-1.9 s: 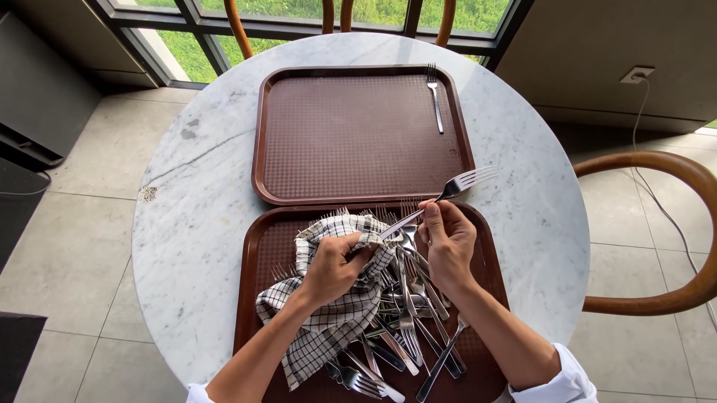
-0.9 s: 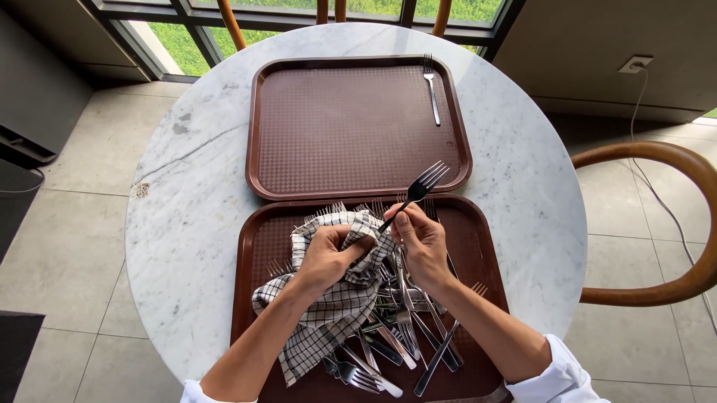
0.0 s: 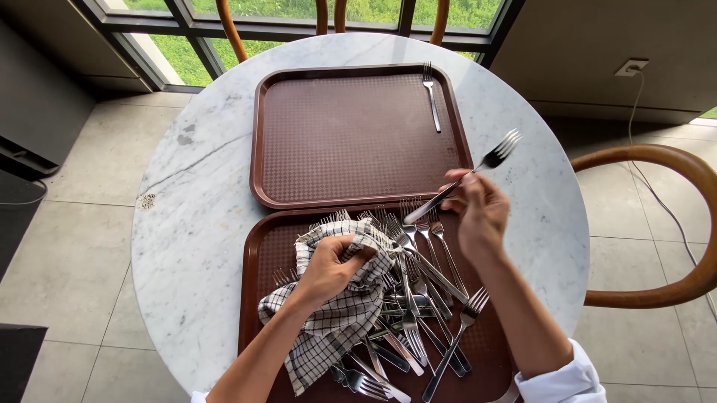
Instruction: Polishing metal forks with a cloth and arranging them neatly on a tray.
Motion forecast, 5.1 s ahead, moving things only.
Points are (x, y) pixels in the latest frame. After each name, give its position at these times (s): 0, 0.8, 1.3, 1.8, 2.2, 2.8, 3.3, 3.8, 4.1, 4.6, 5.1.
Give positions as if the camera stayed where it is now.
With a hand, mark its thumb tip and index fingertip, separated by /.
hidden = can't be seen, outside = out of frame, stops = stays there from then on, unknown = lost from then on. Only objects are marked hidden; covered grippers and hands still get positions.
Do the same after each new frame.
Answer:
black-and-white checked cloth: (332, 307) (334, 293) (334, 292) (333, 294) (323, 283) (315, 291) (308, 277) (337, 298) stops
metal fork: (465, 178) (421, 95) (415, 96) stops
metal fork: (447, 251) (447, 251) (447, 251) (447, 251) (447, 251) (419, 227) (421, 208) (362, 247) (367, 251) (375, 252) (368, 249)
left hand: (371, 251)/(374, 263) (376, 245)/(366, 260) (375, 248)/(364, 264) (372, 249)/(366, 262) (325, 234)/(338, 213) (320, 222)/(304, 237) (277, 208)/(286, 215) (357, 237)/(350, 247) (339, 225)/(337, 247) (352, 247)/(350, 256) (337, 228)/(335, 246)
right hand: (467, 174)/(452, 178) (420, 96)/(421, 98) (412, 96)/(416, 99) (406, 92)/(414, 99) (421, 126)/(423, 126) (413, 242)/(424, 234) (417, 209)/(415, 211) (356, 249)/(356, 251) (365, 254)/(365, 268) (370, 254)/(372, 269) (372, 252)/(372, 267)

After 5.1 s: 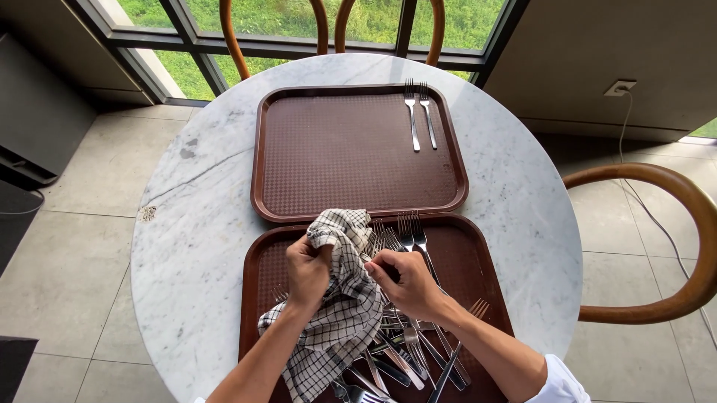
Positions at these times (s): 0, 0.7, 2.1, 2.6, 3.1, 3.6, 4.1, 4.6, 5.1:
left hand: (336, 239)/(333, 257) (344, 238)/(345, 251) (354, 258)/(358, 256) (342, 253)/(346, 259) (326, 254)/(332, 257) (346, 258)/(353, 255) (347, 257)/(353, 253) (332, 254)/(336, 245) (340, 250)/(347, 251)
right hand: (369, 263)/(369, 278) (371, 267)/(377, 285) (373, 271)/(381, 289) stops

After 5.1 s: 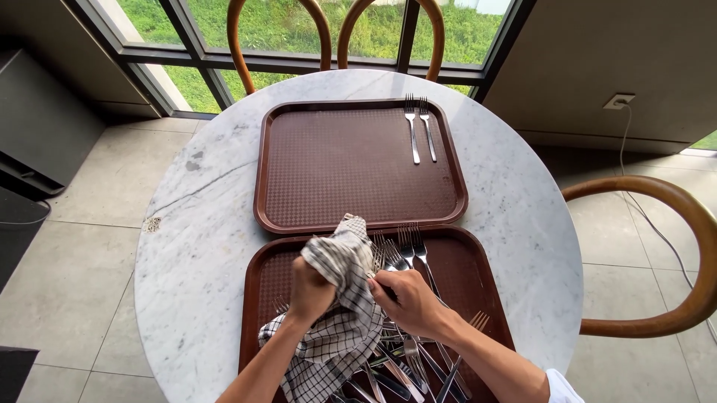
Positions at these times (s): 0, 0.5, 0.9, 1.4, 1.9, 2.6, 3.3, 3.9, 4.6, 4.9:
black-and-white checked cloth: (335, 312) (336, 315) (337, 316) (336, 316) (330, 317) (331, 319) (330, 320) (328, 313) (328, 327) (329, 317)
metal fork: (370, 278) (373, 279) (372, 279) (372, 278) (367, 275) (371, 271) (372, 274) (384, 253) (390, 253) (399, 246)
left hand: (341, 260)/(348, 261) (349, 269)/(354, 266) (354, 264)/(358, 262) (350, 263)/(355, 267) (327, 256)/(324, 278) (343, 263)/(339, 271) (348, 269)/(350, 269) (351, 267)/(348, 278) (364, 281)/(350, 270) (311, 242)/(304, 221)
right hand: (370, 284)/(382, 301) (371, 285)/(379, 302) (371, 286)/(379, 302) (371, 282)/(383, 300) (371, 282)/(383, 299) (374, 274)/(385, 293) (378, 276)/(387, 293) (389, 258)/(384, 267) (384, 269)/(376, 274) (396, 261)/(389, 263)

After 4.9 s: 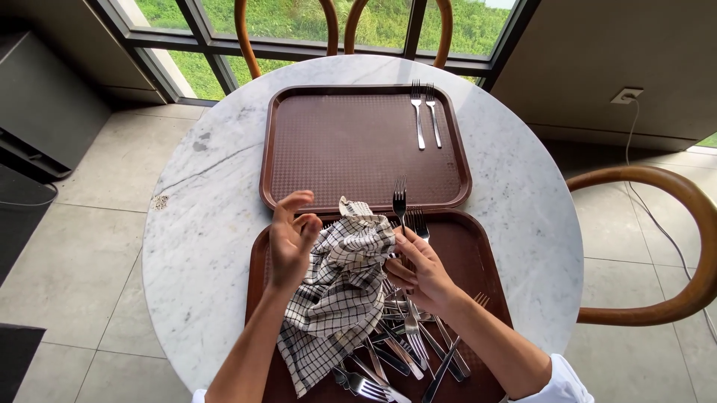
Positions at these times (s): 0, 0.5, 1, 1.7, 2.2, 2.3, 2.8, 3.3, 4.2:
metal fork: (402, 226) (403, 224) (391, 234) (386, 239) (382, 243) (383, 243) (386, 241) stops
left hand: (316, 218)/(309, 198) (332, 224)/(334, 209) (336, 223)/(337, 216) (347, 237)/(344, 228) (350, 240)/(353, 233) (351, 240)/(356, 233) (351, 236)/(355, 228) (344, 235)/(349, 227) (343, 233)/(347, 225)
right hand: (399, 241)/(392, 243) (403, 228)/(392, 223) (395, 236)/(390, 237) (392, 243)/(387, 242) (389, 248)/(383, 247) (389, 248)/(382, 248) (391, 248)/(385, 249) stops

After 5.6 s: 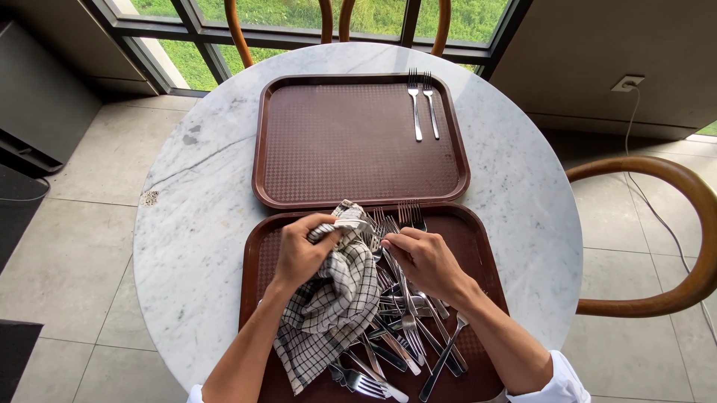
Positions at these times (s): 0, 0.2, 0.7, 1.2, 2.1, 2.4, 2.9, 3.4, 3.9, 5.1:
left hand: (344, 232)/(344, 224) (352, 234)/(352, 229) (354, 234)/(355, 228) (343, 232)/(346, 224) (351, 235)/(349, 226) (358, 237)/(360, 230) (358, 236)/(360, 230) (351, 235)/(349, 226) (343, 233)/(341, 224) (338, 228)/(338, 223)

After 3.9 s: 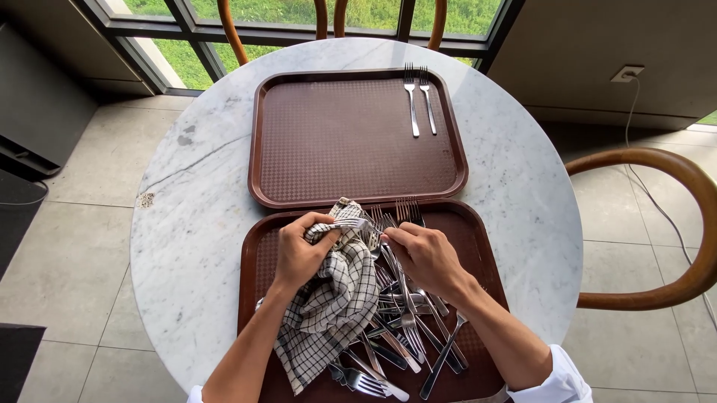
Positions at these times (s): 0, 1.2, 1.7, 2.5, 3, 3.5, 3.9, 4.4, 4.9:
left hand: (340, 232)/(338, 223) (335, 227)/(334, 222) (334, 226)/(335, 222) (327, 221)/(330, 217) (343, 229)/(340, 224) (352, 234)/(346, 229) (354, 235)/(353, 233) (355, 232)/(354, 234) (362, 231)/(355, 242)

